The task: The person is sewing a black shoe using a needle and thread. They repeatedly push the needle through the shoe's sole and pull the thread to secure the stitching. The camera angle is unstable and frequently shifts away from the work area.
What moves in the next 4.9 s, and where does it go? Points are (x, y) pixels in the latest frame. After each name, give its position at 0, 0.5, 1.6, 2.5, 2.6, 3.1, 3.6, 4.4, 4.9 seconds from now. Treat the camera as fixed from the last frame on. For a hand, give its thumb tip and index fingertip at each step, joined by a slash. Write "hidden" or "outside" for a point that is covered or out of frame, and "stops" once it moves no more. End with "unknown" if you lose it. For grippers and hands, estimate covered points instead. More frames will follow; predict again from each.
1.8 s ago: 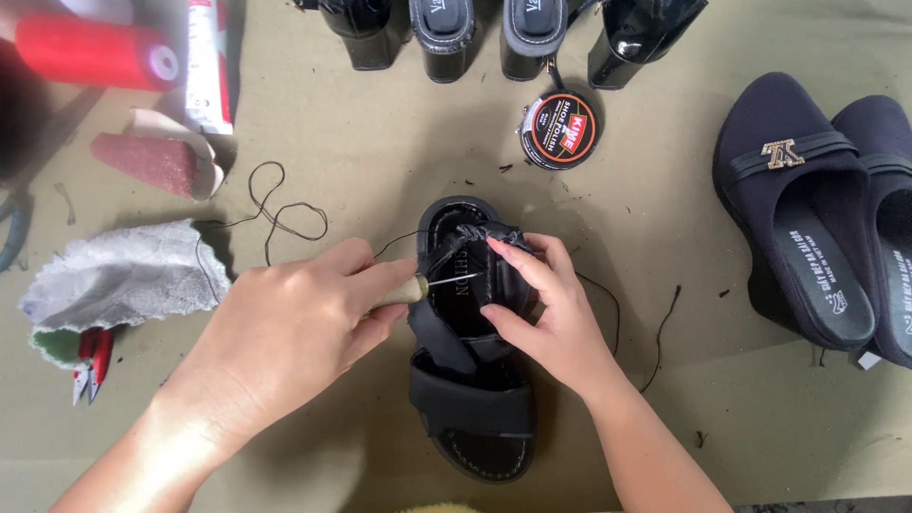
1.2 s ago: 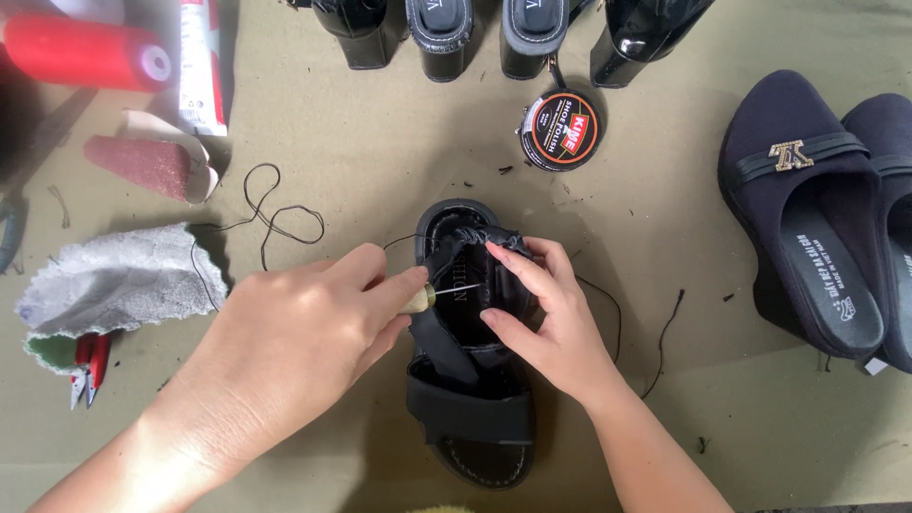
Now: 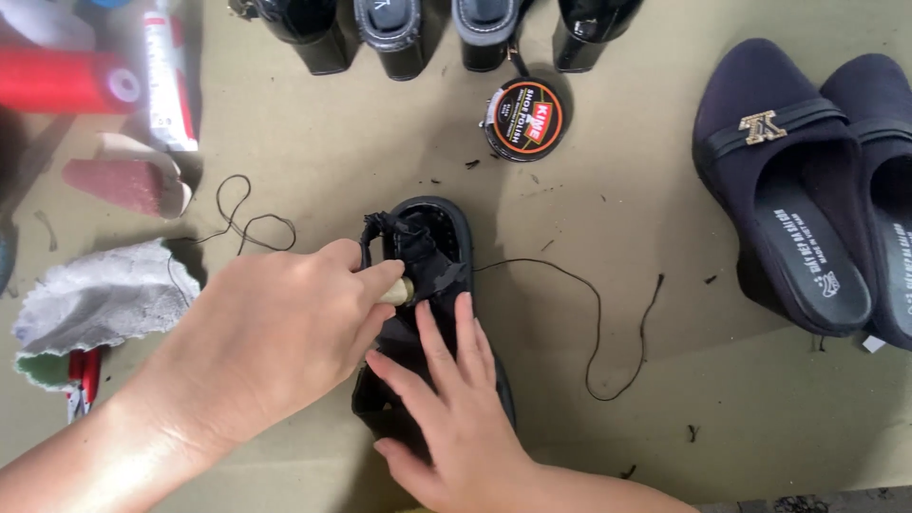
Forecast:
black sandal: (425, 331) (424, 330) (422, 321) (423, 321) (422, 321) (421, 322) (425, 323) (366, 360) (330, 359)
wooden-handled sewing awl: (399, 291) (399, 283) (409, 278) (417, 277) (418, 276) (423, 275) (440, 273) (293, 298) (266, 313)
left hand: (380, 299)/(375, 287) (388, 296)/(365, 293) (400, 291)/(376, 284) (404, 291)/(374, 287) (404, 291)/(375, 287) (407, 289)/(381, 285) (428, 283)/(399, 285) (301, 317)/(303, 278) (256, 326)/(271, 337)
right hand: (385, 440)/(376, 357) (388, 424)/(380, 368) (394, 399)/(388, 371) (394, 401)/(389, 371) (395, 402)/(388, 371) (393, 403)/(387, 372) (398, 400)/(389, 373) (349, 358)/(405, 278) (306, 361)/(342, 263)

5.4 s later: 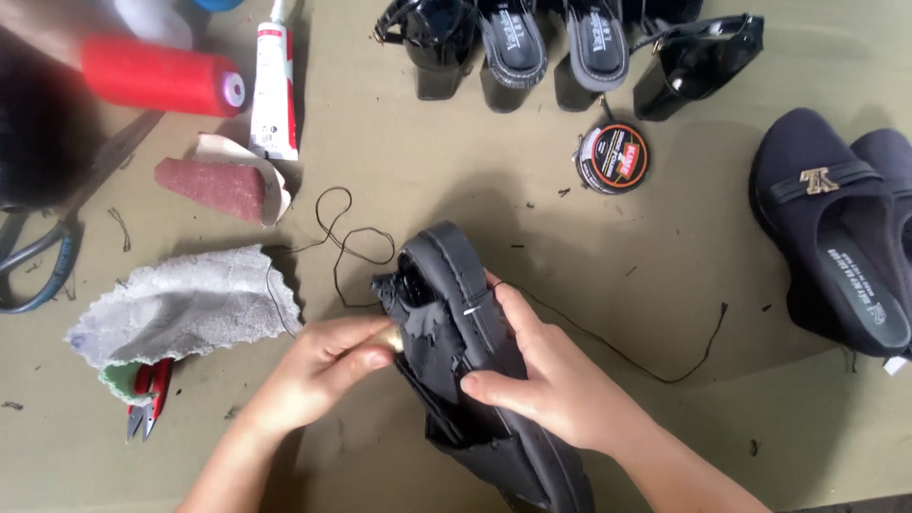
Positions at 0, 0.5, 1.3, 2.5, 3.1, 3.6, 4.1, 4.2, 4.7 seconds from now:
black sandal: (473, 368) (465, 373) (459, 395) (474, 394) (467, 395) (467, 388) stops
wooden-handled sewing awl: (389, 339) (380, 355) (369, 365) (387, 372) (370, 381) (376, 378) (381, 375) stops
left hand: (388, 355)/(408, 339) (369, 369)/(390, 342) (372, 381)/(366, 360) (374, 387)/(369, 387) (352, 401)/(371, 398) (368, 394)/(390, 376) (372, 391)/(393, 384) (373, 391)/(394, 383) (379, 385)/(398, 377)
right hand: (467, 379)/(472, 281) (459, 391)/(453, 291) (452, 406)/(448, 303) (480, 412)/(466, 312) (470, 414)/(462, 314) (464, 408)/(462, 302) (466, 407)/(466, 295) stops

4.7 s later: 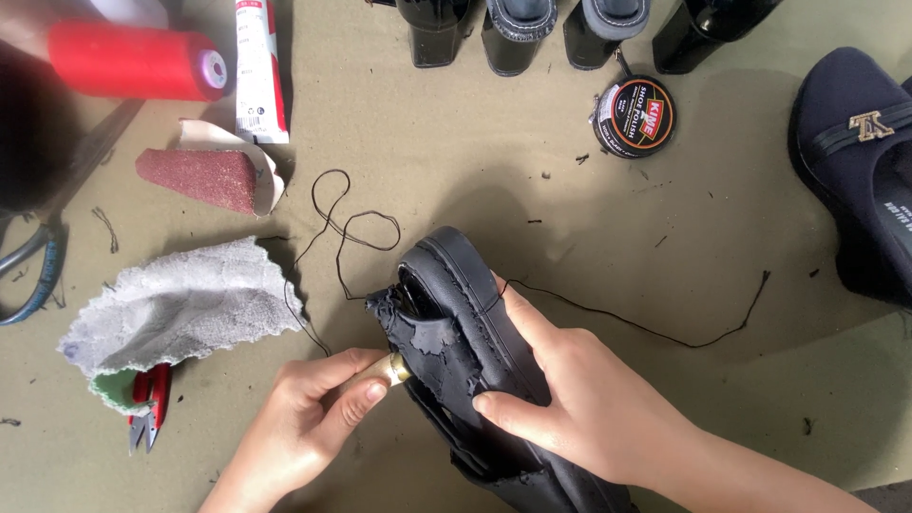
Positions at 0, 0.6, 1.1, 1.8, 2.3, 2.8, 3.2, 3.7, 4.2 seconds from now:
wooden-handled sewing awl: (389, 370) (387, 368) (393, 366) (389, 358) (386, 359) (386, 363) (379, 371) (369, 381) (370, 386)
left hand: (382, 385)/(404, 375) (381, 381)/(405, 372) (385, 381)/(410, 365) (388, 381)/(399, 351) (401, 374)/(387, 351) (382, 383)/(401, 361) (370, 386)/(401, 377) (354, 392)/(394, 386) (347, 393)/(388, 405)
right hand: (481, 403)/(480, 277) (477, 404)/(487, 273) (484, 404)/(484, 275) (482, 398)/(469, 287) (480, 403)/(464, 288) (476, 400)/(469, 289) (476, 406)/(462, 300) (470, 412)/(456, 305) (475, 420)/(466, 305)

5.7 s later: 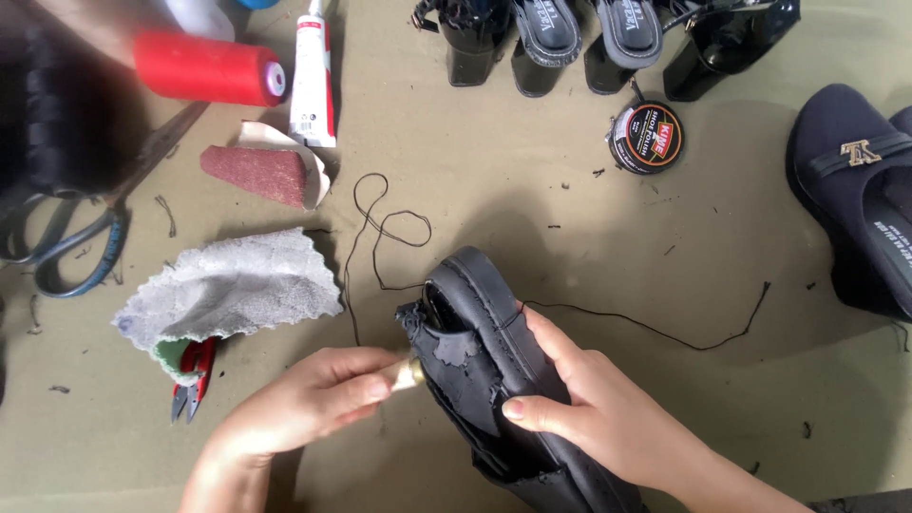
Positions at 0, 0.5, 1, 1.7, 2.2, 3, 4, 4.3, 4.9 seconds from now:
black sandal: (504, 382) (513, 382) (511, 380) (504, 376) (485, 370) (469, 368) (483, 367) stops
wooden-handled sewing awl: (405, 373) (411, 363) (415, 355) (412, 357) (398, 361) (387, 341) (384, 333) stops
black thread: (650, 328) (650, 328) (650, 328) (650, 328) (650, 328) (650, 328) (543, 298) (499, 236) (516, 254)
left hand: (391, 386)/(413, 377) (393, 369)/(412, 385) (408, 373)/(430, 340) (412, 378)/(429, 335) (407, 379)/(406, 337) (401, 351)/(395, 324) (395, 346)/(389, 311) stops
right hand: (510, 402)/(498, 303) (519, 398)/(512, 296) (510, 399)/(506, 298) (501, 405)/(506, 293) (487, 401)/(497, 273) (484, 351)/(477, 299) (547, 208)/(537, 245) (523, 197)/(518, 213) (522, 240)/(518, 233)

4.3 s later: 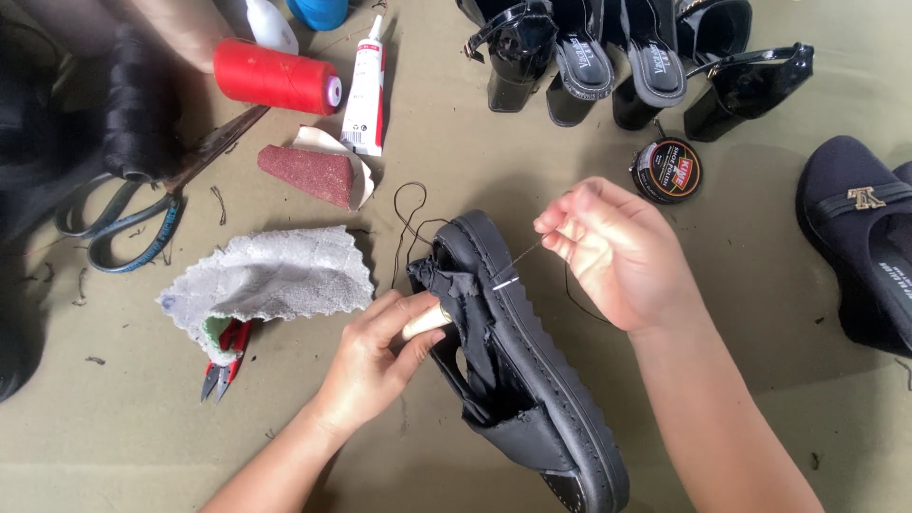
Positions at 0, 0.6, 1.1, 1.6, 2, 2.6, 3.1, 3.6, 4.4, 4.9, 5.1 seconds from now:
black sandal: (519, 362) (521, 359) (501, 325) (490, 322) (490, 321) (491, 329) (489, 333) (489, 335) (492, 350) (498, 356) (497, 357)
black thread: (549, 235) (557, 256) (601, 291) (524, 289) (537, 275) (566, 292) (566, 292) (566, 292) (642, 299) (633, 229) (554, 273)
right hand: (576, 201)/(570, 214) (564, 244)/(560, 238) (515, 321)/(541, 219) (527, 298)/(517, 266) (534, 315)/(520, 305) (543, 345)/(510, 313) (532, 352)/(491, 311) (551, 352)/(508, 299) (659, 232)/(647, 231) (649, 176)/(664, 197) (574, 229)/(559, 229)

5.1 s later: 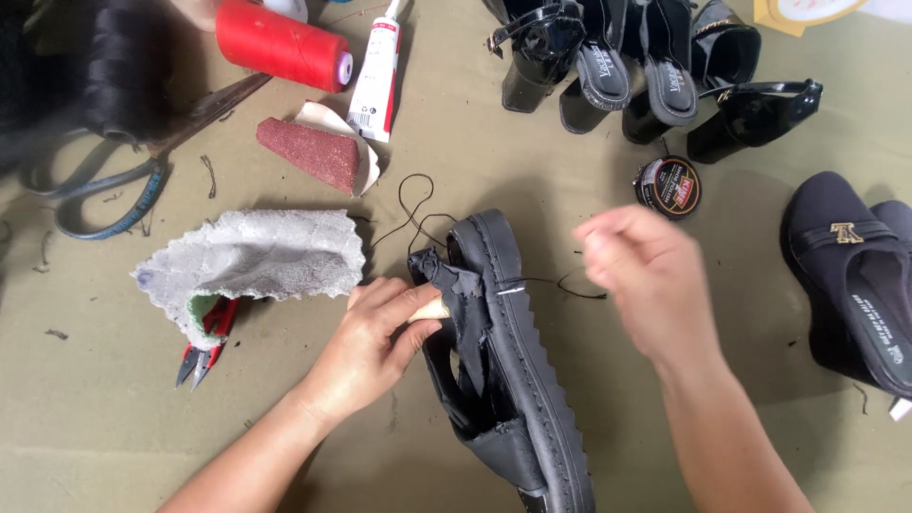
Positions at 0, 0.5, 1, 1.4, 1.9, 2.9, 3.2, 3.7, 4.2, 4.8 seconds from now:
black sandal: (503, 362) (505, 362) (505, 364) (519, 350) (507, 311) (507, 311) (509, 313) (509, 317) (514, 312) (530, 277)
wooden-handled sewing awl: (432, 308) (432, 306) (431, 306) (440, 305) (447, 314) (431, 316) (434, 319) (429, 322) (431, 330) (429, 341)
black thread: (567, 282) (530, 287) (532, 288) (540, 273) (518, 251) (517, 254) (518, 252) (493, 252) (377, 300) (418, 277)
left hand: (435, 324)/(442, 298) (436, 323)/(446, 292) (435, 322)/(446, 292) (441, 322)/(444, 288) (441, 337)/(444, 303) (429, 331)/(415, 341) (427, 342)/(429, 329) (423, 345)/(417, 317) (422, 365)/(425, 334) (423, 375)/(420, 334)
right hand: (594, 241)/(578, 239) (536, 302)/(526, 277) (538, 300)/(536, 262) (550, 294)/(545, 276) (567, 285)/(521, 260) (489, 324)/(508, 275) (498, 311)/(510, 275) (495, 309)/(507, 276) (499, 304)/(512, 271) (536, 263)/(542, 226)

